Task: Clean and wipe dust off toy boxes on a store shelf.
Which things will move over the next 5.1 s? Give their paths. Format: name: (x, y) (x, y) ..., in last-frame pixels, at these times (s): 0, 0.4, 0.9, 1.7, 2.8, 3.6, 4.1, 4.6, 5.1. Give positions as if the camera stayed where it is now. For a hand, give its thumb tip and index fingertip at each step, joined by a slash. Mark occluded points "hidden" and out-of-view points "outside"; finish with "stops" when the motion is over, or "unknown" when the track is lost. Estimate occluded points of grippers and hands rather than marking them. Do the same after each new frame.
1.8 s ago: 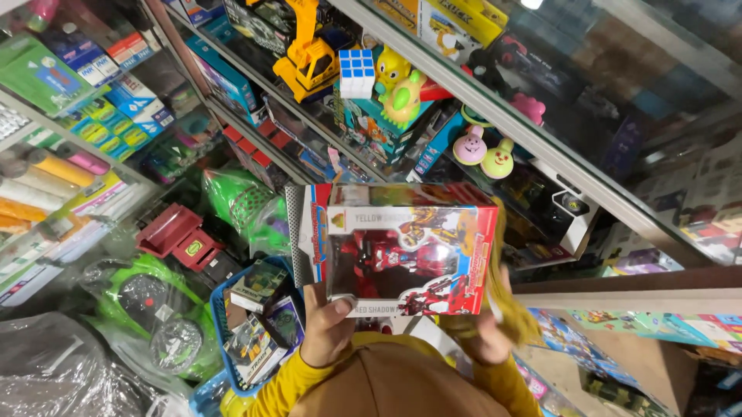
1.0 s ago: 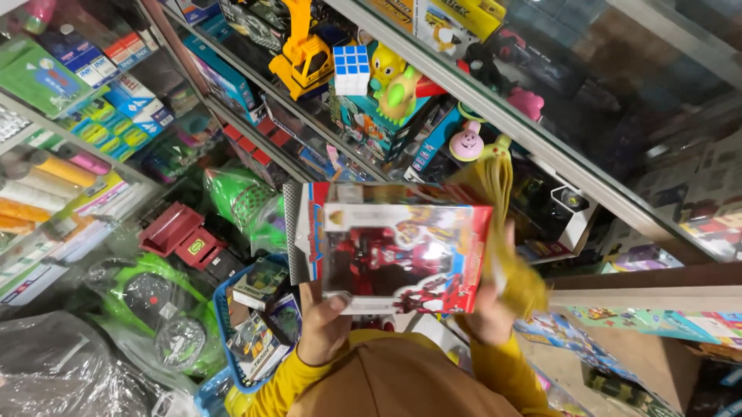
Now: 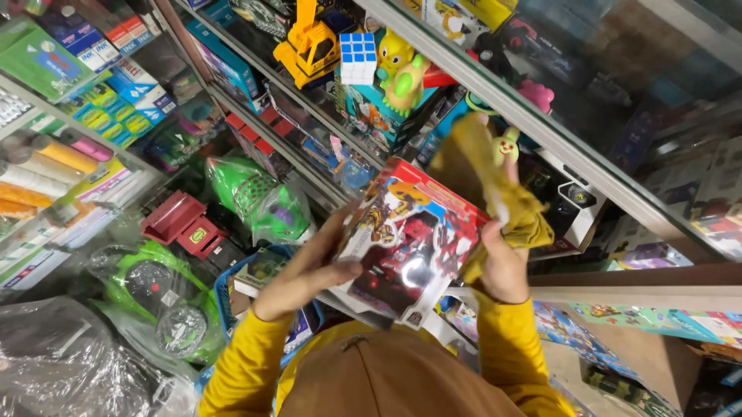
red robot toy box: (408, 246) (418, 240) (402, 231) (392, 247) (410, 259) (402, 250) (403, 253) (389, 236) (388, 242)
yellow checked cloth: (493, 197) (505, 198) (491, 243) (478, 267) (498, 226) (488, 260) (494, 239) (479, 256) (471, 277)
left hand: (355, 274)/(359, 206) (361, 280)/(357, 204) (364, 278)/(348, 206) (358, 264)/(343, 195) (363, 272)/(352, 203) (364, 265)/(350, 196) (360, 266)/(349, 194) (351, 252)/(331, 182) (353, 266)/(340, 192)
right hand: (480, 221)/(502, 170) (479, 248)/(509, 190) (481, 246)/(476, 199) (471, 287)/(487, 222) (472, 284)/(490, 216) (472, 289)/(494, 217) (484, 266)/(488, 202) (453, 285)/(460, 224) (463, 302)/(476, 225)

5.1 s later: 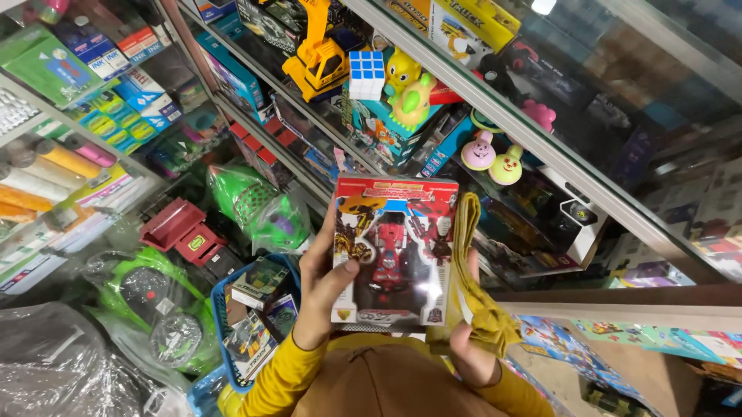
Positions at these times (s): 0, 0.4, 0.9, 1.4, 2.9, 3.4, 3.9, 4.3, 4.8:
red robot toy box: (393, 251) (414, 271) (398, 255) (392, 249) (385, 245) (392, 248) (419, 261) (406, 260) (395, 252)
yellow checked cloth: (475, 290) (501, 255) (480, 287) (479, 259) (470, 278) (475, 273) (506, 216) (495, 244) (484, 267)
left hand: (358, 275)/(347, 200) (365, 285)/(354, 210) (361, 275)/(348, 202) (351, 269)/(335, 196) (351, 266)/(335, 192) (353, 269)/(343, 199) (378, 281)/(365, 205) (366, 278)/(354, 199) (357, 273)/(339, 194)
right hand: (466, 314)/(481, 237) (484, 295)/(499, 230) (471, 313)/(489, 243) (461, 293)/(464, 230) (454, 301)/(461, 238) (458, 299)/(457, 240) (497, 270)/(501, 204) (483, 269)/(465, 232) (477, 296)/(468, 235)

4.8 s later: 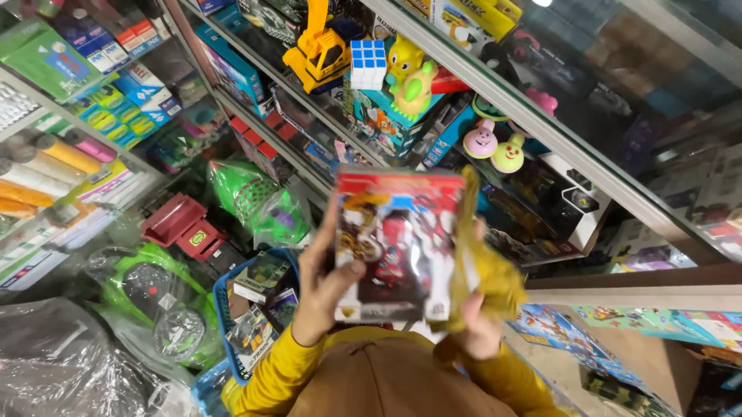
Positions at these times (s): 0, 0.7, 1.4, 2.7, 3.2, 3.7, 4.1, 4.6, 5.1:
red robot toy box: (395, 246) (411, 249) (401, 252) (408, 244) (411, 247) (387, 256) (383, 247) (369, 228) (392, 248)
yellow checked cloth: (485, 261) (499, 242) (497, 263) (495, 269) (500, 239) (464, 239) (503, 198) (469, 250) (486, 210)
left hand: (358, 267)/(339, 188) (369, 273)/(350, 191) (362, 277)/(352, 199) (372, 267)/(355, 187) (371, 268)/(356, 188) (337, 233)/(312, 165) (324, 244)/(320, 171) (326, 251)/(293, 180) (337, 260)/(308, 192)
right hand: (478, 289)/(468, 228) (484, 278)/(480, 210) (487, 293)/(490, 220) (486, 291)/(491, 219) (486, 266)/(478, 216) (445, 279)/(451, 221) (524, 223)/(521, 188) (485, 264)/(482, 242) (484, 236)/(472, 227)

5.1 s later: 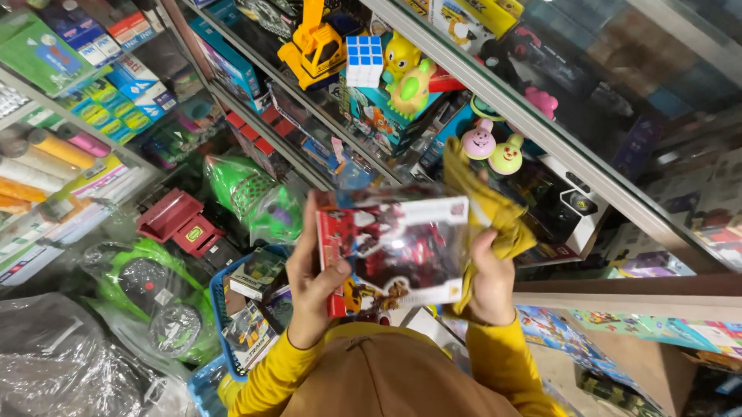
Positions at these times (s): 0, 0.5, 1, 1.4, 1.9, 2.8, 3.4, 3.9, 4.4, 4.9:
red robot toy box: (392, 253) (374, 244) (395, 252) (394, 251) (367, 234) (385, 256) (404, 261) (402, 258) (388, 251) (400, 258)
yellow checked cloth: (487, 214) (476, 240) (503, 240) (500, 230) (570, 227) (500, 233) (518, 231) (515, 225) (504, 257) (514, 249)
left hand: (337, 265)/(309, 196) (325, 263)/(297, 193) (333, 267)/(313, 192) (339, 265)/(313, 188) (309, 253)/(278, 186) (328, 266)/(303, 193) (347, 274)/(330, 199) (346, 269)/(326, 193) (334, 271)/(317, 189) (342, 271)/(328, 189)
right hand: (484, 240)/(472, 232) (473, 251)/(462, 218) (497, 263)/(493, 208) (507, 234)/(504, 188) (614, 283)/(656, 225) (497, 257)/(473, 234) (520, 262)/(492, 233) (523, 259)/(495, 224) (501, 279)/(496, 243) (525, 269)/(494, 239)

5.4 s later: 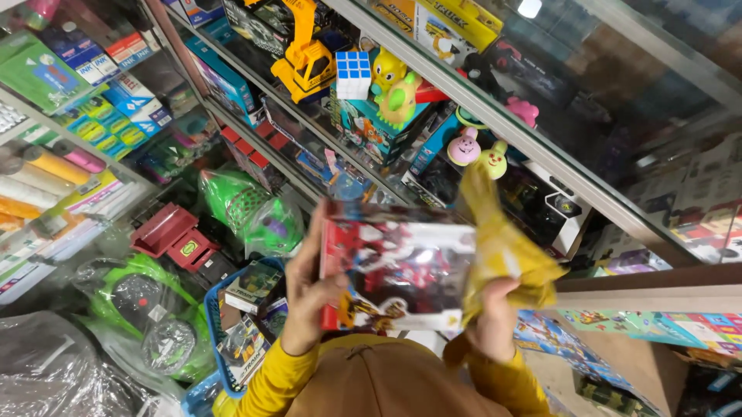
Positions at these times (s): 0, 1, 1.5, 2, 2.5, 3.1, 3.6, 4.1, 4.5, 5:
red robot toy box: (398, 270) (388, 259) (402, 256) (400, 259) (382, 247) (374, 237) (381, 244) (369, 239) (388, 253) (375, 249)
yellow checked cloth: (506, 253) (496, 254) (509, 220) (505, 230) (497, 252) (487, 262) (485, 238) (467, 258) (493, 233) (478, 248)
left hand: (339, 283)/(325, 201) (333, 272)/(318, 194) (348, 272)/(328, 194) (340, 272)/(319, 197) (331, 266)/(307, 191) (321, 256)/(294, 186) (329, 265)/(299, 191) (319, 258)/(295, 188) (331, 269)/(310, 192) (323, 267)/(305, 196)
right hand: (500, 277)/(491, 244) (506, 263)/(483, 233) (517, 247)/(492, 222) (490, 276)/(481, 247) (508, 278)/(488, 241) (534, 276)/(510, 241) (485, 272)/(463, 268) (490, 252)/(462, 241) (492, 253)/(467, 223) (493, 253)/(472, 235)

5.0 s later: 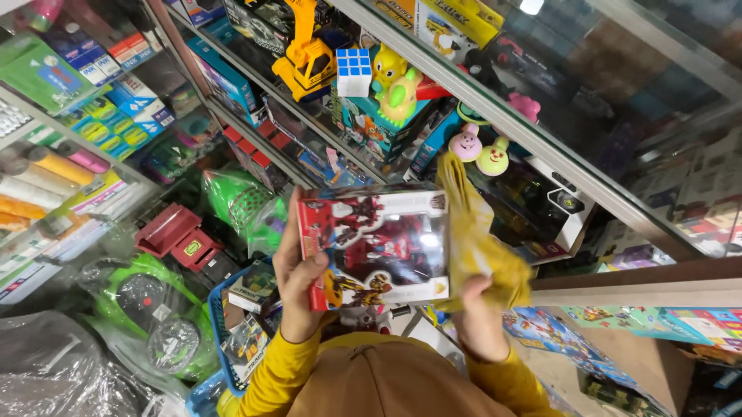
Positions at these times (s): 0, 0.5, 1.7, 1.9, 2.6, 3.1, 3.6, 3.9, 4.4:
red robot toy box: (374, 247) (370, 236) (372, 242) (377, 244) (374, 250) (395, 255) (336, 194) (378, 216) (417, 219)
yellow checked cloth: (480, 246) (479, 258) (478, 260) (487, 247) (485, 261) (501, 227) (484, 251) (496, 228) (473, 272)
left hand: (323, 264)/(305, 193) (321, 256)/(293, 183) (320, 259)/(296, 184) (322, 262)/(299, 186) (321, 269)/(300, 190) (337, 271)/(317, 192) (276, 225)/(264, 179) (306, 230)/(307, 190) (392, 281)/(354, 198)
right hand: (495, 251)/(474, 232) (495, 278)/(483, 250) (476, 277)/(469, 261) (473, 281)/(471, 256) (486, 278)/(477, 258) (487, 281)/(491, 250) (518, 272)/(488, 240) (511, 249)/(475, 225) (450, 271)/(431, 260)

